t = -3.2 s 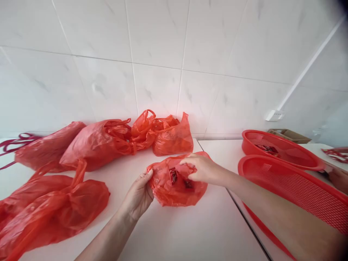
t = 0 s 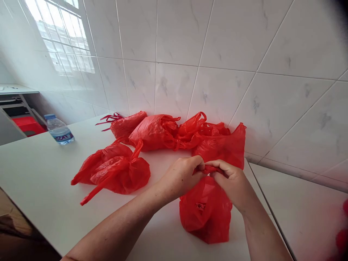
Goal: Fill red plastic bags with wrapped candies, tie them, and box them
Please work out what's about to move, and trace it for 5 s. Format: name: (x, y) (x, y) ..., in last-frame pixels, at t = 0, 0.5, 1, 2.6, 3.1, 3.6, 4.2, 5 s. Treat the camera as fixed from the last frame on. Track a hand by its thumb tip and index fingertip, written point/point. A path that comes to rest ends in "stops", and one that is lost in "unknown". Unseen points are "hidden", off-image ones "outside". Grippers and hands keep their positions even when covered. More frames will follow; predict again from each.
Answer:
red plastic bag: (206, 207) (208, 206) (204, 206) hidden hidden (203, 207) (195, 231) (209, 213)
filled red plastic bag with long handles: (124, 174) (124, 174) (124, 174) (124, 174) (122, 169) (141, 175) (189, 173) (183, 174)
left hand: (202, 174)/(201, 174) (192, 206)/(188, 208) (189, 219)/(182, 212) (150, 176)/(151, 155) (113, 162)/(120, 158) (136, 163)/(139, 159) (197, 190)/(193, 163) (177, 217)/(186, 219)
right hand: (212, 172)/(204, 165) (221, 168)/(222, 162) (214, 170)/(213, 167) unknown

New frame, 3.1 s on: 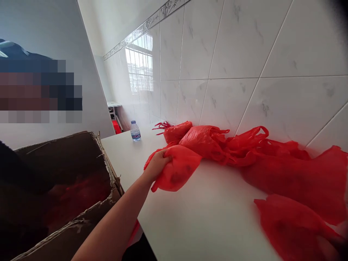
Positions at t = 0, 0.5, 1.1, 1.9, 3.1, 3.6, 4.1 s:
red plastic bag: hidden (269, 240) (264, 258) (283, 249) (265, 249) stops
filled red plastic bag with long handles: (178, 167) (194, 177) (247, 191) (241, 189) (235, 193) (243, 187) (231, 186)
left hand: (175, 160)/(178, 158) (193, 165)/(195, 163) (264, 213)/(256, 181) (236, 233)/(248, 240) (228, 177)/(231, 179) (236, 183)/(231, 157) (223, 166)/(222, 170)

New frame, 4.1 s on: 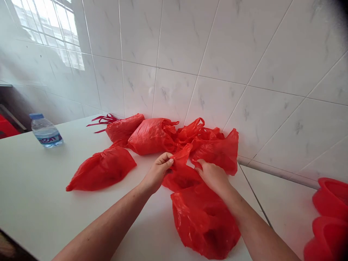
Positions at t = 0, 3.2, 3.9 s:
filled red plastic bag with long handles: (182, 174) (193, 170) (190, 176)
red candy packets with white label: hidden (311, 216) (189, 175)
left hand: (174, 158)/(174, 163) (217, 197)/(225, 174) (180, 171)/(173, 174)
right hand: (198, 166)/(198, 163) (290, 204)/(283, 198) (188, 178)/(189, 185)

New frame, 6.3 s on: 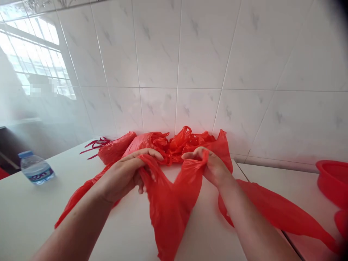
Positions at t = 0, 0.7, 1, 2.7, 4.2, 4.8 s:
filled red plastic bag with long handles: (173, 207) (191, 216) (186, 217) (185, 214) outside hidden
left hand: (151, 159)/(160, 160) (202, 188)/(205, 174) (189, 180)/(193, 185) outside/(179, 256) outside unknown
right hand: (199, 150)/(197, 156) (194, 178)/(196, 178) (195, 180)/(193, 182) (193, 176)/(189, 171) unknown

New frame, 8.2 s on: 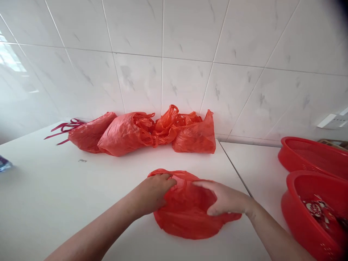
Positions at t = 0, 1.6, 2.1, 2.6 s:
red plastic bag: (190, 207) hidden hidden (192, 192)
handful of wrapped candies: (318, 212) (309, 203) (306, 194) (301, 183)
right hand: (211, 217)/(192, 185) (301, 218)/(294, 209) unknown

